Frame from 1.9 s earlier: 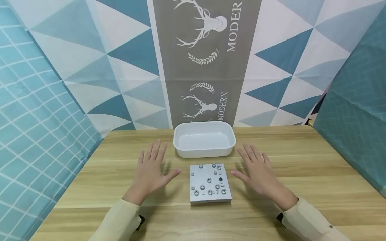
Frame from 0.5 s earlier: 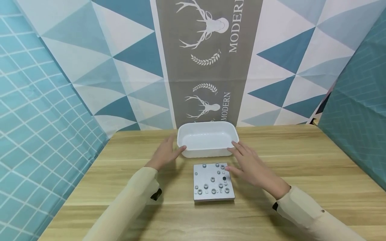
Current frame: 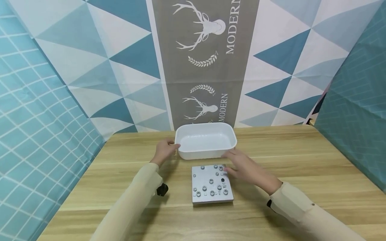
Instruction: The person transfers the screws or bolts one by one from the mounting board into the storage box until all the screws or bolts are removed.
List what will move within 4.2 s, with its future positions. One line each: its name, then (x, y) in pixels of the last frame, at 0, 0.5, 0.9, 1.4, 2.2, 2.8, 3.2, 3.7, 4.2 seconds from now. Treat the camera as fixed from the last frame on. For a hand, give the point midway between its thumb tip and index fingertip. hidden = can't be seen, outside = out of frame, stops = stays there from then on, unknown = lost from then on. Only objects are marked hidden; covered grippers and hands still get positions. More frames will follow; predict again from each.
right hand: (219, 164) (216, 171) (216, 171) (216, 171) (216, 171) (217, 171) (216, 171) (217, 170) (218, 167)

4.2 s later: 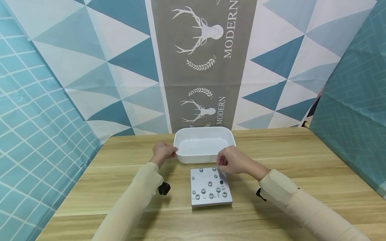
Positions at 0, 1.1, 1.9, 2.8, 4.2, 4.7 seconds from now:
large silver bolt: (220, 166) (217, 160) (214, 150) (207, 137) (206, 144) (205, 147)
right hand: (216, 168) (216, 160) (212, 148) (204, 136) (203, 142) (204, 142)

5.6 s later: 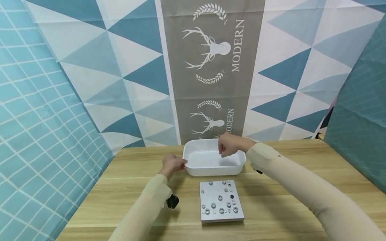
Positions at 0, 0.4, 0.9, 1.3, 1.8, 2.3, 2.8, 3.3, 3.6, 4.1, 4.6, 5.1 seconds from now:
right hand: (220, 157) (223, 162) (226, 178) (225, 190) (225, 195) (223, 194) (222, 194) (222, 193) (222, 193) (222, 193) (222, 189) (223, 186)

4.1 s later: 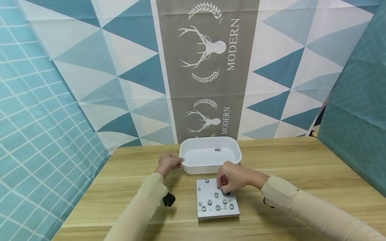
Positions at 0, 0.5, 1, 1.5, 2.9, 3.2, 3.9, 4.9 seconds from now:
small silver bolt: (221, 186) (220, 185) (221, 183) (221, 179) (219, 162) (219, 159) (219, 152) (215, 146)
right hand: (218, 190) (219, 186) (219, 183) (220, 178) (218, 162) (218, 159) (217, 150) (212, 144)

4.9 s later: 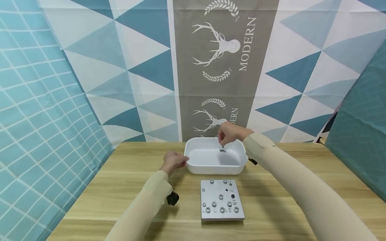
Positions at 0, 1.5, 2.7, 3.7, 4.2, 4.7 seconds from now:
small silver bolt: (223, 147) (218, 154) stops
right hand: (219, 144) (217, 146) (222, 161) (228, 185) (231, 197) (231, 200)

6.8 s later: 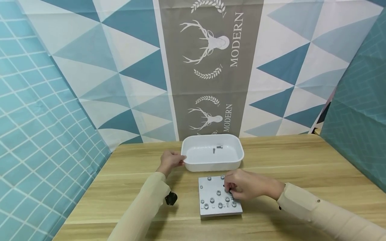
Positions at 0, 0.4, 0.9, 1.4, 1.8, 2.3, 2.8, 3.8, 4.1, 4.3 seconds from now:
black bolt: (230, 191) (230, 191) (230, 190) (231, 187) (231, 185) (232, 180) (229, 174) (227, 165) (228, 164) (227, 162)
right hand: (228, 193) (228, 192) (228, 191) (228, 188) (228, 187) (228, 180) (227, 174) (225, 165) (225, 163) (224, 161)

